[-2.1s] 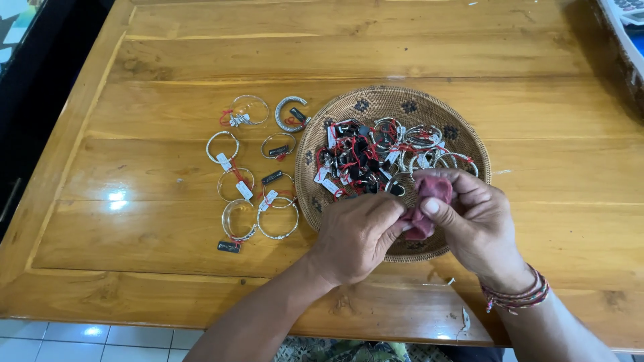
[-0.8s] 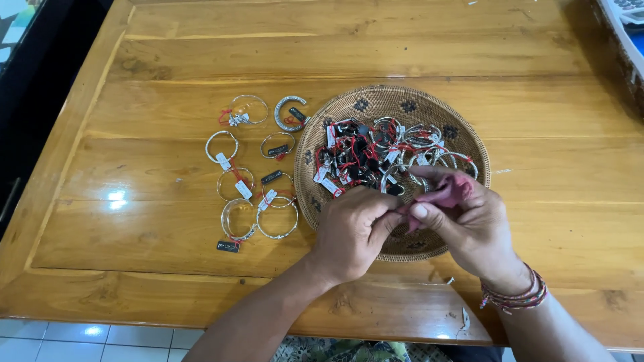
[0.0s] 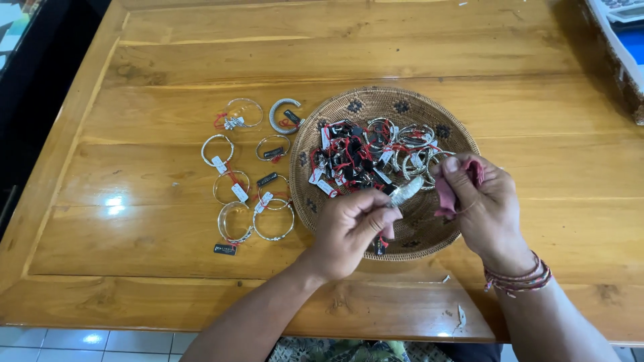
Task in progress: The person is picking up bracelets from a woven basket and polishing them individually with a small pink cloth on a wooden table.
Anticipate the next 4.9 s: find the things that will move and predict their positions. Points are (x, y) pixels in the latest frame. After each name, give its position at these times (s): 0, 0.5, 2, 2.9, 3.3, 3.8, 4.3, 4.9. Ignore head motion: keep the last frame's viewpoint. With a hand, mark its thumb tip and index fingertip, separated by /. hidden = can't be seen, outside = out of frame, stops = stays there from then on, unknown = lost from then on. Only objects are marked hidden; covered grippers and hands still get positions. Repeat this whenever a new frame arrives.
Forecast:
small pink polishing cloth: (451, 191) (419, 211) (441, 214) (458, 231) (446, 236) (449, 237) (450, 254) (429, 246)
wide engraved silver bangle: (406, 191) (405, 180) (415, 209) (423, 234) (416, 229) (418, 227) (417, 240) (409, 229)
left hand: (398, 213)/(399, 222) (384, 201)/(393, 214) (396, 218)/(399, 235) (403, 233)/(404, 244) (393, 221)/(395, 239) (390, 221)/(397, 240) (395, 229)/(397, 246) (405, 257)/(405, 257)
right hand: (446, 159)/(432, 176) (430, 198)/(421, 180) (447, 197)/(423, 191) (443, 213)/(421, 221) (450, 219)/(448, 247) (453, 220)/(427, 215) (454, 233)/(449, 245) (446, 248)/(437, 266)

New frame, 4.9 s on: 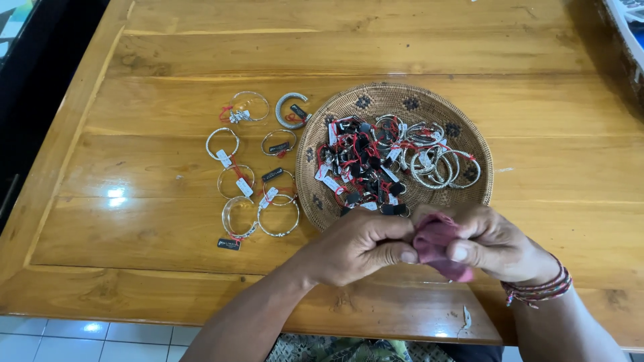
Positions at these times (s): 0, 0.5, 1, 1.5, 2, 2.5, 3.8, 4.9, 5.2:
small pink polishing cloth: (439, 246) (444, 211) (430, 198) (419, 217) (421, 219) (419, 218) (416, 206) (437, 204) (431, 189)
wide engraved silver bangle: (418, 229) (411, 219) (407, 219) (405, 217) (402, 215) (400, 213) (380, 185) (419, 206) (404, 186)
left hand: (414, 257)/(414, 257) (403, 233)/(406, 234) (410, 232)/(413, 242) (409, 236)/(406, 242) (413, 238)/(413, 240) (407, 223)/(410, 221) (376, 188)/(390, 192) (410, 224)/(411, 225) (402, 208)/(403, 213)
right hand: (457, 249)/(446, 267) (445, 220)/(431, 226) (432, 203)/(417, 207) (416, 215)/(411, 227) (416, 211)/(404, 211) (418, 214)/(410, 229) (412, 203)/(401, 197) (428, 187)/(427, 202) (439, 186)/(425, 185)

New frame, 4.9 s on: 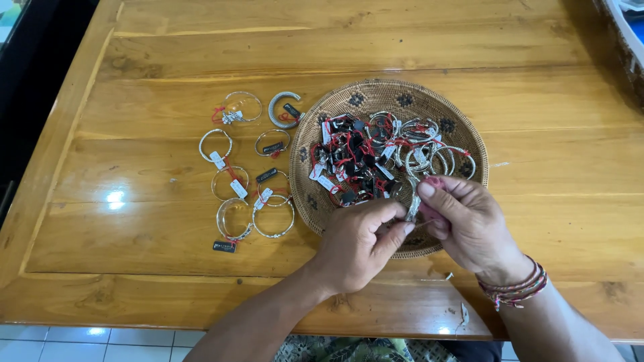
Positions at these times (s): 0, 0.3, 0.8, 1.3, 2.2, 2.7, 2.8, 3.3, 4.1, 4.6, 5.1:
small pink polishing cloth: (432, 202) (425, 187) (408, 206) (416, 196) (429, 197) (425, 194) (414, 211) (413, 212) (436, 191) (446, 195) (432, 192)
wide engraved silver bangle: (414, 204) (397, 185) (400, 193) (404, 201) (408, 206) (407, 214) (417, 201) (417, 200) (410, 210) (411, 207) (411, 213)
left hand: (404, 223)/(406, 224) (396, 207)/(398, 212) (400, 215)/(406, 220) (404, 217)/(408, 221) (406, 220)/(409, 222) (408, 226)/(414, 219) (409, 228)/(414, 220) (408, 230)/(417, 214) (402, 222)/(412, 211) (393, 213)/(401, 207) (399, 221)/(410, 213)
right hand: (423, 185)/(421, 200) (433, 184)/(418, 183) (412, 200)/(411, 191) (414, 196)/(403, 190) (422, 196)/(416, 198) (419, 195)/(414, 193) (410, 209)/(409, 192) (404, 221)/(410, 186) (433, 195)/(422, 199) (438, 205)/(429, 200) (426, 195)/(422, 205)

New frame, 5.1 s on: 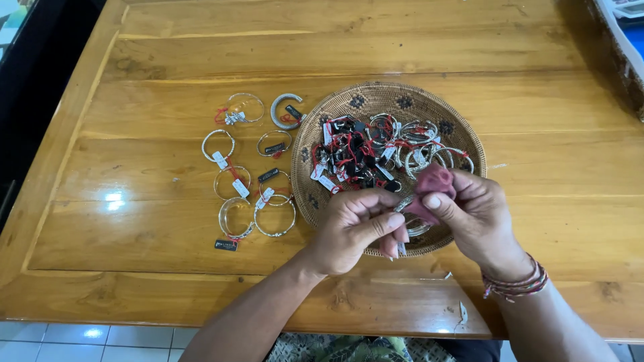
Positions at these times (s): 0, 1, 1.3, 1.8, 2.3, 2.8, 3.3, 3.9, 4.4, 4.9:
small pink polishing cloth: (431, 191) (458, 204) (450, 248) (409, 231) (409, 224) (415, 226) (418, 206) (415, 203) (406, 193) (405, 193)
wide engraved silver bangle: (411, 212) (420, 217) (420, 258) (404, 224) (391, 196) (398, 199) (401, 199) (407, 208) (382, 189) (388, 194)
left hand: (399, 219)/(409, 212) (396, 223)/(409, 216) (404, 262)/(415, 250) (398, 245)/(397, 230) (395, 226)/(401, 212) (395, 229)/(406, 205) (390, 219)/(391, 220) (390, 222)/(401, 224) (395, 218)/(393, 218) (402, 221)/(394, 228)
right hand: (425, 195)/(421, 204) (456, 207)/(447, 210) (449, 250)/(448, 263) (403, 245)/(415, 252) (402, 230)/(395, 229) (413, 225)/(405, 225) (421, 213)/(401, 180) (427, 196)/(414, 201) (404, 196)/(401, 178) (413, 194)/(409, 185)

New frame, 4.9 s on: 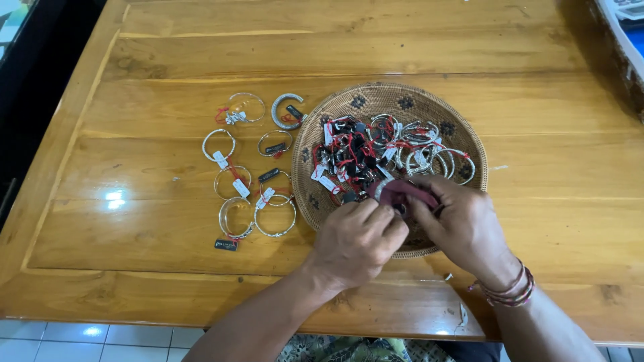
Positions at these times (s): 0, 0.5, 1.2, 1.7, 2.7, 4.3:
small pink polishing cloth: (404, 192) (397, 183) (397, 179) (462, 139) (417, 174) (452, 173)
wide engraved silver bangle: (387, 193) (390, 196) (392, 195) (335, 171) (250, 136) (250, 139)
left hand: (401, 221)/(394, 228) (403, 225)/(398, 228) (408, 225)/(402, 226) (367, 194)/(377, 198) (249, 151)/(248, 150) outside/(490, 356)
right hand: (412, 194)/(408, 184) (416, 193)/(416, 193) (415, 191)/(409, 184) (478, 152)/(473, 126) (435, 187)/(434, 169) (443, 172)/(455, 176)

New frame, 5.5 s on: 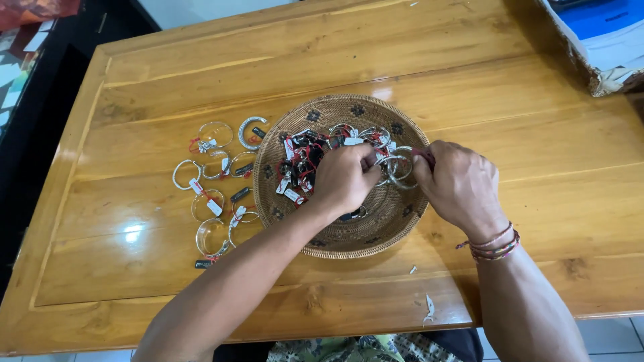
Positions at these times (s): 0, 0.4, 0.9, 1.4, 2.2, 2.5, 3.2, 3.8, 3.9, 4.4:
small pink polishing cloth: (427, 156) (430, 158) (431, 162) (421, 167) (420, 168) (412, 173) (407, 178) (413, 175) (411, 175) (449, 156)
silver bracelet with red string: (404, 168) (404, 171) (405, 172) (393, 174) (401, 173) (389, 181) (383, 187) (389, 186) (383, 187) (422, 153)
tangled bunch of silver bracelets: (388, 167) (384, 160) (382, 159) (375, 153) (373, 161) (382, 160) (363, 156) (377, 173) (375, 171) (373, 161)
left hand: (380, 173)/(375, 172) (372, 168)/(369, 169) (373, 166)/(374, 166) (368, 154)/(369, 153) (366, 169)/(368, 164) (369, 168)/(374, 174) (370, 156)/(359, 166) (386, 155)/(385, 168) (386, 155)/(391, 169) (376, 147)/(380, 166)
right hand: (420, 162)/(431, 166) (423, 163)/(437, 173) (423, 167)/(435, 180) (414, 173)/(426, 184) (418, 169)/(432, 178) (407, 173)/(426, 183) (397, 179)/(417, 185) (403, 176)/(422, 185) (399, 177)/(418, 188) (433, 152)/(450, 167)

